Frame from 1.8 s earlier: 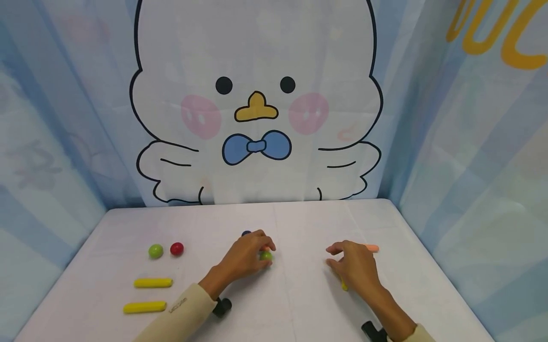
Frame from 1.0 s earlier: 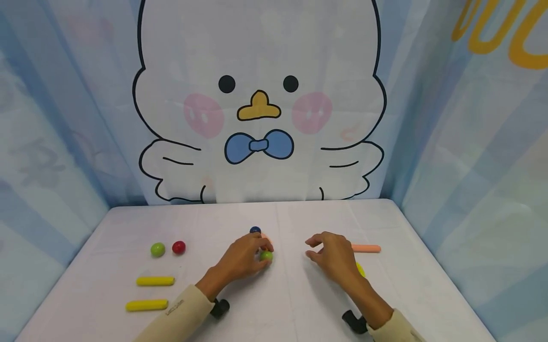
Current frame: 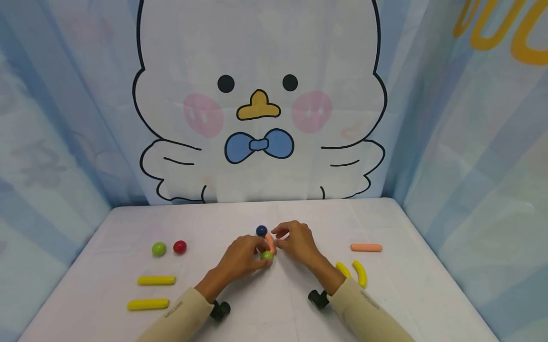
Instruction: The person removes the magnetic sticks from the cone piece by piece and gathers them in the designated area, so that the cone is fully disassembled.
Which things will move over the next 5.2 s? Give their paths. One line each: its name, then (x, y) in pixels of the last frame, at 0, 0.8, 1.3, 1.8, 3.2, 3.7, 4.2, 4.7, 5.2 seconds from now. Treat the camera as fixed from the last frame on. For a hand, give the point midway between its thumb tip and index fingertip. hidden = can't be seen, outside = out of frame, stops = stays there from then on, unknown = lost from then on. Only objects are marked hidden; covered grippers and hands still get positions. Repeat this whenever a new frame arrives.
green magnetic ball: (267, 256) (265, 260) (253, 263) (230, 262) (157, 264) stops
left hand: (272, 257) (271, 259) (259, 263) (236, 261) (164, 262) (162, 264) (163, 260) (198, 246) (241, 243)

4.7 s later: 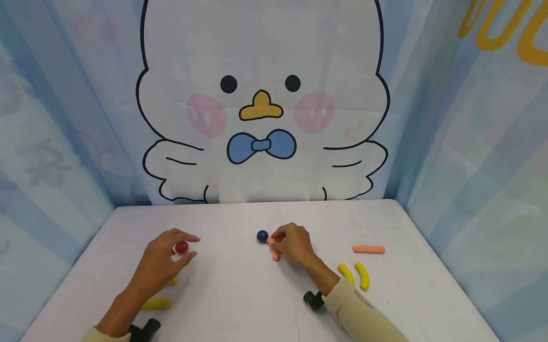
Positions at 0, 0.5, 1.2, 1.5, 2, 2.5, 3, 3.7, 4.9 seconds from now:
dark blue magnetic ball: (262, 237) (261, 240) (261, 243) (260, 243) (260, 244) (260, 244) (260, 244) (260, 245) (227, 258)
curved orange magnetic stick: (275, 249) (275, 251) (275, 255) (274, 256) (277, 265) (296, 270) (320, 271) (334, 274) (333, 276)
left hand: (200, 246) (243, 244) (265, 243) (265, 243) (265, 243) (265, 244) (265, 243) (265, 244) (233, 259)
right hand: (272, 241) (273, 244) (270, 247) (270, 249) (272, 257) (291, 262) (315, 263) (329, 265) (327, 267)

